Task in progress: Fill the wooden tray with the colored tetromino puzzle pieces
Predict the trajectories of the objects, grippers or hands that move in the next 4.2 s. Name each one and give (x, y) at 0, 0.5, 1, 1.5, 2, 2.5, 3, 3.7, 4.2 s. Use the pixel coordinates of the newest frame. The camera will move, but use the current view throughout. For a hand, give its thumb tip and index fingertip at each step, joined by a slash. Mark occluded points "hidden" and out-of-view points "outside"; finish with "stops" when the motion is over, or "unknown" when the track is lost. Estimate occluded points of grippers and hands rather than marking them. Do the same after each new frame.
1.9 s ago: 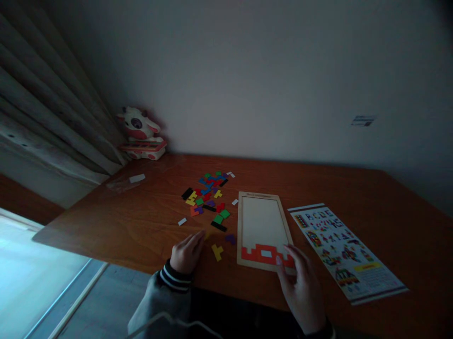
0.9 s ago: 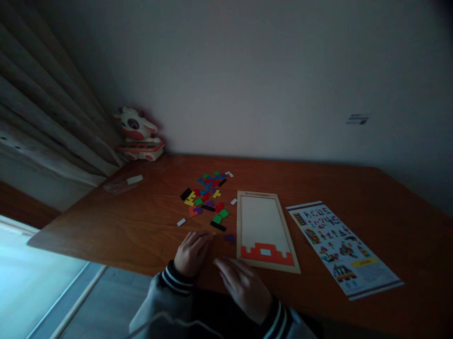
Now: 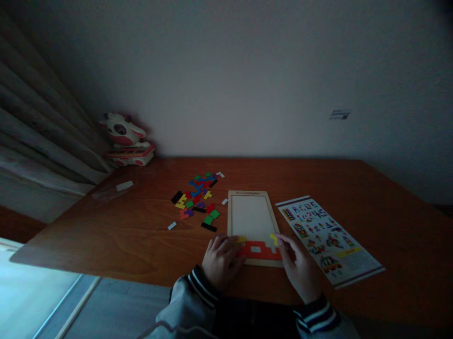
yellow T-shaped piece: (275, 239) (271, 242) (268, 245) (262, 252) (266, 253) stops
yellow T-shaped piece: (241, 239) (241, 243) (242, 243) (234, 246) stops
left hand: (242, 255)/(244, 246) (244, 258)/(243, 249) (247, 264)/(243, 249) (235, 267)/(234, 248) (231, 260)/(232, 245) (231, 258)/(230, 240) (227, 250)/(225, 235) (215, 230)/(217, 220) (215, 209)/(214, 205)
right hand: (280, 244)/(275, 237) (278, 244)/(271, 236) (273, 247)/(268, 240) (267, 252)/(262, 249) (272, 245)/(268, 238) (272, 245)/(268, 235) (277, 246)/(270, 234) stops

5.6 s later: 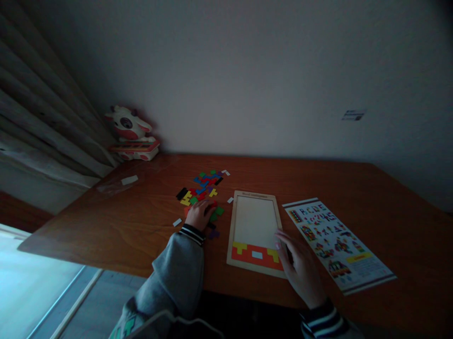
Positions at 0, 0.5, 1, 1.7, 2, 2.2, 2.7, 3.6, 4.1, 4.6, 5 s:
green square piece: (219, 211) hidden hidden (221, 211) (224, 215) (223, 215) (221, 217) hidden hidden (240, 237) (239, 236)
green square piece: (214, 218) (211, 216) (213, 218) hidden hidden hidden (212, 220) (213, 225) (213, 226) (240, 213) (279, 238)
left hand: (214, 208)/(215, 203) (222, 214)/(221, 206) (223, 216)/(223, 210) (220, 219)/(222, 214) (219, 223)/(223, 216) (216, 224)/(219, 219) (214, 223)/(215, 216) (240, 244)/(243, 243) (245, 262)/(245, 241) (244, 265)/(243, 241) (243, 261)/(245, 242)
right hand: (279, 247)/(276, 235) (278, 248)/(276, 236) (278, 248)/(275, 236) (277, 248)/(275, 236) (277, 247)/(275, 235) (278, 247)/(275, 236) (227, 223)/(219, 214) (226, 218)/(224, 216) (213, 226)/(218, 219) (239, 216)/(240, 214) (283, 240)/(281, 234)

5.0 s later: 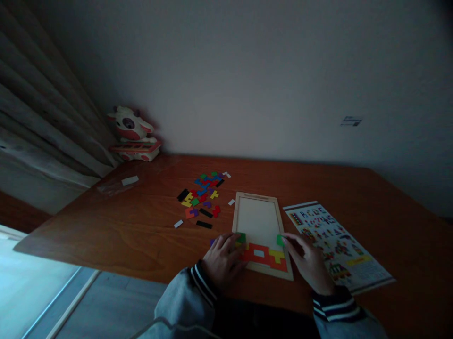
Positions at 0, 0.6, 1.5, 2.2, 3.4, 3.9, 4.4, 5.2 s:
green square piece: (280, 240) (276, 246) (277, 246) (276, 250) stops
pile of colored puzzle pieces: (203, 193) (203, 193) (203, 193) (203, 193) (210, 188) (215, 187) (213, 193) (198, 204)
left hand: (246, 263)/(247, 244) (244, 260)/(245, 245) (251, 274)/(245, 247) (195, 205)/(196, 200) (204, 183)/(206, 181) (224, 180)/(225, 175) (225, 194)/(225, 184) (221, 213)/(222, 203)
right hand: (285, 242)/(282, 237) (281, 244)/(277, 242) (261, 273)/(255, 255) (272, 259)/(270, 246) (275, 256)/(273, 244) unknown

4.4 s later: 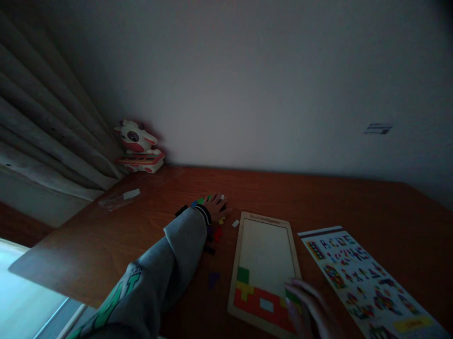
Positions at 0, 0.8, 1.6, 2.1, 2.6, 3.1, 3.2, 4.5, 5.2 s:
green square piece: hidden (193, 208) (196, 213) (198, 215) (196, 216) (197, 216) (197, 214) hidden (287, 287)
pile of colored puzzle pieces: (214, 213) (195, 232) (198, 237) stops
left hand: (229, 212)/(229, 200) (223, 238)/(225, 224) (198, 214)/(199, 207) (205, 214)/(205, 212) (201, 213)/(202, 211) (203, 215)/(204, 211) (202, 215)/(202, 210) (271, 320)/(274, 310) (247, 264)/(247, 260)
right hand: (292, 307)/(288, 289) (292, 308)/(288, 292) (294, 306)/(290, 290) (293, 306)/(290, 291) (292, 304)/(290, 291) (292, 306)/(289, 291) (292, 306)/(289, 293) (278, 305)/(274, 283) (295, 295)/(286, 281)

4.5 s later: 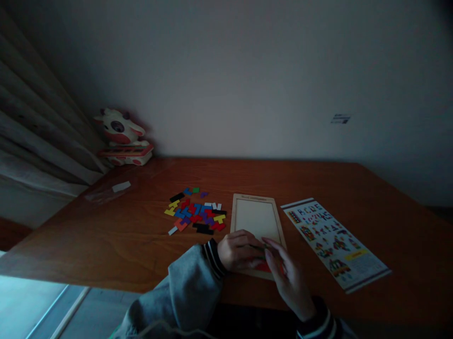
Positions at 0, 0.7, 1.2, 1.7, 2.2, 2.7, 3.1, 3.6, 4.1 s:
left hand: (263, 265)/(265, 257) (241, 232)/(241, 229) (241, 231)/(242, 229) (245, 244)/(246, 236) (241, 248)/(244, 239) (237, 251)/(240, 240) (236, 252)/(240, 241) (241, 260)/(243, 244) (236, 251)/(240, 243)
right hand: (267, 255)/(263, 242) (279, 247)/(273, 239) (283, 240)/(278, 232) (277, 245)/(274, 231) (273, 255)/(274, 237) (273, 256)/(269, 245) (276, 257)/(271, 250) (274, 259)/(272, 245) (274, 261)/(273, 239)

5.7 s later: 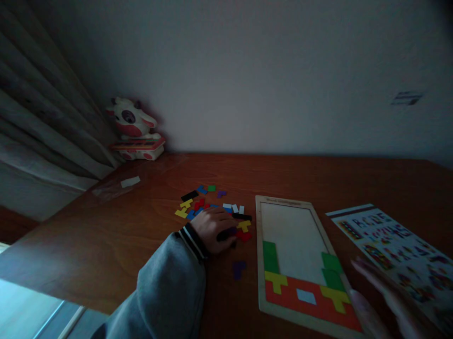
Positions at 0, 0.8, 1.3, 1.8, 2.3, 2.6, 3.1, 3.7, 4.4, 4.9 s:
purple tetromino piece: (239, 268) (239, 272) (240, 270) (234, 277) (354, 239) (350, 238) (342, 239) (322, 233) (305, 248) (315, 248)
purple tetromino piece: (229, 232) hidden hidden hidden hidden hidden hidden hidden (296, 245) (291, 255)
left hand: (236, 238)/(241, 225) (232, 234)/(237, 230) (231, 231)/(236, 225) (234, 232)/(236, 226) (233, 229)/(234, 223) (271, 236)/(272, 232) (280, 247)/(282, 244) (298, 264)/(300, 260) (304, 252)/(296, 245) (288, 256)/(295, 247)
right hand: (358, 300)/(356, 266) (239, 281)/(236, 270) (238, 278)/(234, 262) (236, 278)/(222, 274) (341, 242)/(336, 236) (329, 248)/(333, 236) (324, 254)/(329, 232) (319, 235)/(306, 233) (308, 256)/(302, 251) (311, 248)/(302, 237)

